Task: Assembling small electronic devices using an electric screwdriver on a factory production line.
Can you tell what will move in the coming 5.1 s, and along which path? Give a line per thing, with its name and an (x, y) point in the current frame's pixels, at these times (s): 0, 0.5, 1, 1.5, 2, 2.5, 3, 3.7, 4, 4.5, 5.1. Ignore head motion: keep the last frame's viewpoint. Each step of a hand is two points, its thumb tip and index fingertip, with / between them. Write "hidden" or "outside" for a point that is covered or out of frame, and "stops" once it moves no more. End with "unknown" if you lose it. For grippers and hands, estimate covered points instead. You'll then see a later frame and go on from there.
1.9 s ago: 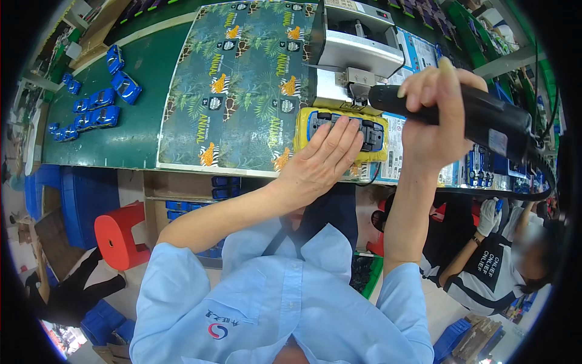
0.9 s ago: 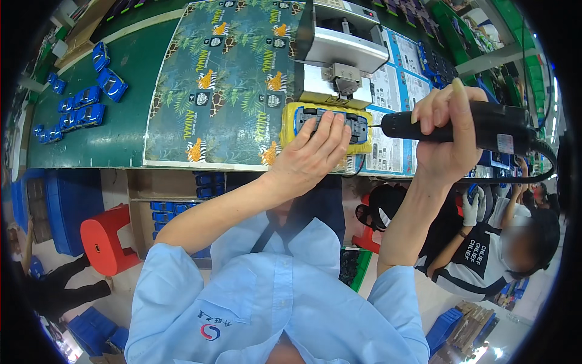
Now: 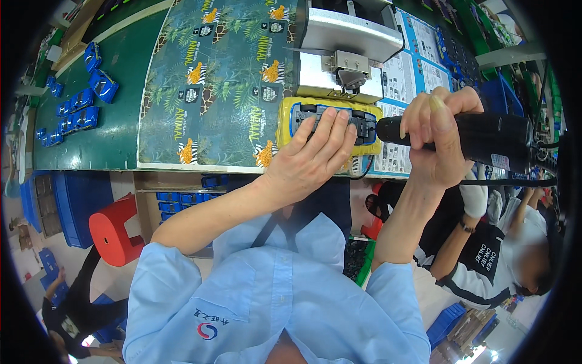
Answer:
black electric screwdriver: (459, 135) (475, 141) (446, 59) (418, 121) (367, 100) (364, 102) (455, 166) (454, 160) (446, 156) (456, 168) (452, 166)
blue toy car: (333, 125) (339, 119) (340, 119) (335, 115) (335, 122) (333, 124) (335, 116) (298, 82) (202, 81) (164, 59) (164, 59)
blue toy car: (92, 56) (92, 56) (92, 56) (92, 56) (92, 56) (92, 56) (92, 56) (92, 56) (92, 56) (92, 57) (71, 76)
left hand: (332, 154)/(348, 129) (336, 152)/(350, 124) (337, 154)/(351, 126) (341, 155)/(354, 130) (346, 159)/(354, 138) (346, 162)/(350, 146) (339, 155)/(351, 132) (284, 116)/(303, 50) (166, 101)/(177, 74) (92, 74)/(104, 46) (85, 80)/(95, 48)
right hand: (435, 99)/(442, 118) (464, 103)/(463, 104) (395, 11)/(401, 16) (422, 75)/(404, 84) (323, 65)/(343, 87) (323, 72)/(343, 88) (446, 118)/(448, 111) (453, 136)/(451, 137) (446, 132)/(445, 133) (457, 143)/(456, 147) (464, 152)/(460, 154)

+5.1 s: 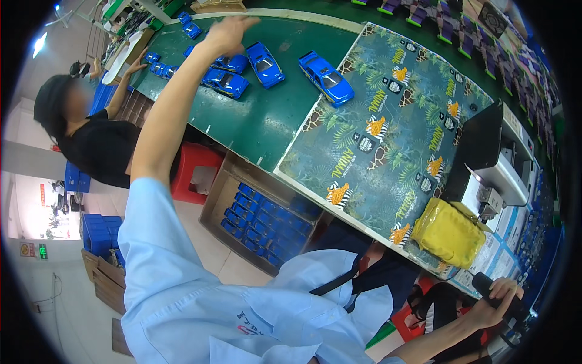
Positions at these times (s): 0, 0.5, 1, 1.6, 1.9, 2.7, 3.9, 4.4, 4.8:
black electric screwdriver: (500, 297) (499, 297) (498, 291) (494, 310) (482, 338) (483, 342) (541, 247) (528, 294) (525, 278)
blue toy car: (326, 78) (326, 78) (306, 62) (265, 33) stops
blue toy car: (225, 31) (200, 36) stops
blue toy car: (265, 65) (244, 38) (229, 33) stops
blue toy car: hidden hidden hidden hidden (527, 242) (462, 238) (453, 233) stops
left hand: (233, 44)/(255, 20) (258, 41)/(254, 25) (331, 105)/(343, 82) (476, 216)/(502, 212) (522, 237)/(532, 241) (444, 247)/(466, 241) (437, 252)/(465, 238) stops
right hand: (513, 290)/(510, 290) (509, 287)/(505, 291) (509, 282)/(505, 286) (496, 291)/(498, 292) (470, 324)/(478, 323) (479, 331)/(482, 328) (539, 207)/(537, 214) (539, 269)/(538, 267) (528, 252)/(525, 258)

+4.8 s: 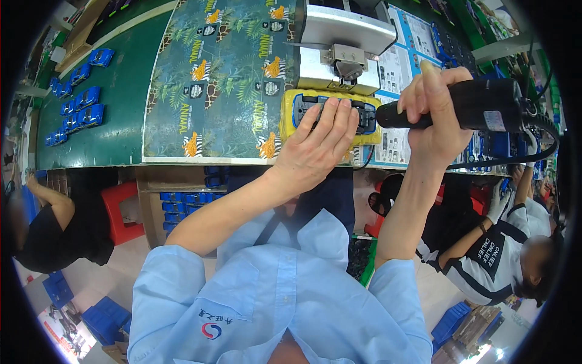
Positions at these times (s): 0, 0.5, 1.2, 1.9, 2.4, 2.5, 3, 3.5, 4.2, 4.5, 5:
black electric screwdriver: (452, 106) (452, 122) (435, 66) (377, 82) (341, 84) (342, 86) (346, 86) (479, 150) (448, 151) (452, 157) (451, 167)
blue toy car: (335, 115) (334, 116) (334, 115) (322, 113) (322, 117) (324, 117) (318, 116) (334, 118) (155, 88) (108, 92) (90, 118)
left hand: (330, 144)/(350, 114) (333, 144)/(352, 115) (339, 144)/(354, 114) (343, 148)/(358, 123) (349, 151)/(353, 136) (348, 156)/(359, 132) (347, 148)/(351, 133) (341, 157)/(356, 118) (138, 101)/(149, 71) (110, 98)/(122, 74) (161, 83)/(157, 65)
right hand: (427, 75)/(432, 85) (440, 90)/(439, 102) (403, 24)/(409, 22) (338, 48)/(356, 52) (312, 69)/(328, 75) (321, 63)/(339, 78) (317, 62)/(335, 80) (476, 112)/(480, 112) (448, 128)/(448, 128) (451, 135)/(453, 134) (446, 146)/(454, 142)

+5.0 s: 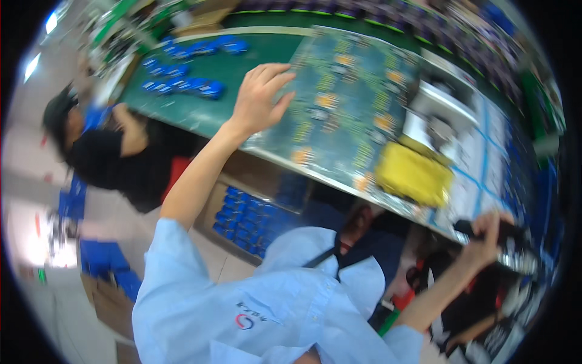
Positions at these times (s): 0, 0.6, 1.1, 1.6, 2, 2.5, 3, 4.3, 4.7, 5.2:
black electric screwdriver: (491, 233) (492, 280) (494, 275) (486, 262) (503, 239) (487, 139) (502, 150) (496, 187) (511, 171) (483, 122)
blue toy car: hidden (502, 166) (457, 171) (417, 168) stops
left hand: (284, 93)/(287, 78) (491, 173)/(507, 165) (441, 181)/(462, 169) (398, 189)/(418, 170) (399, 196)/(420, 170) (402, 195)/(422, 174) stops
right hand: (491, 213)/(498, 211) (471, 268)/(480, 265) (481, 261)/(485, 258) (476, 247)/(478, 245) (514, 223)/(512, 219) (475, 107)/(478, 106) (494, 118)/(488, 112) (488, 158)/(488, 170) (508, 138)/(510, 132) (467, 94)/(472, 105)

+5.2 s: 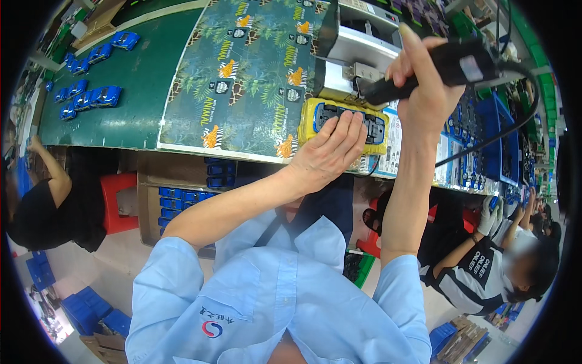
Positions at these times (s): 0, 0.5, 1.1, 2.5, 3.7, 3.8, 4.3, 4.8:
black electric screwdriver: (435, 70) (407, 97) (378, 90) (436, 76) (445, 69) (460, 49) (448, 101) (422, 72)
right hand: (413, 40)/(419, 53) (383, 61)/(390, 68) (373, 67)/(373, 72) (420, 40)/(428, 51) (501, 53)/(479, 51) (509, 44)/(489, 41) (478, 78)/(466, 78) (416, 39)/(412, 39)

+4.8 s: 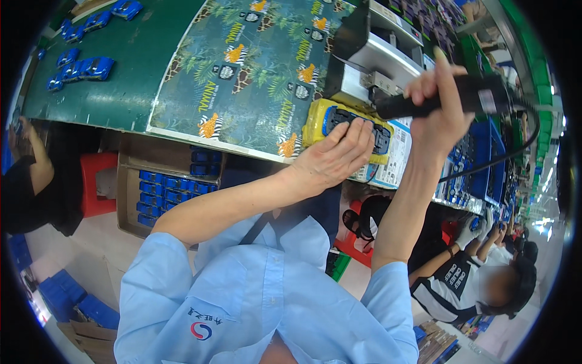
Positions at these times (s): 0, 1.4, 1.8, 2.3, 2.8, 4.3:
black electric screwdriver: (446, 98) (403, 116) (407, 118) (441, 130) (454, 195) (450, 228)
blue toy car: (356, 130) (344, 129) (345, 129) (341, 125) (342, 117) (111, 22)
left hand: (351, 159)/(369, 137) (357, 168)/(367, 156) (355, 167)/(366, 154) (350, 161)/(363, 142) (343, 148)/(361, 105) (430, 134)/(443, 134)
right hand: (447, 66)/(443, 64) (407, 104)/(409, 111) (401, 107)/(409, 110) (432, 106)/(429, 103) (455, 171)/(454, 173) (443, 210)/(447, 212)

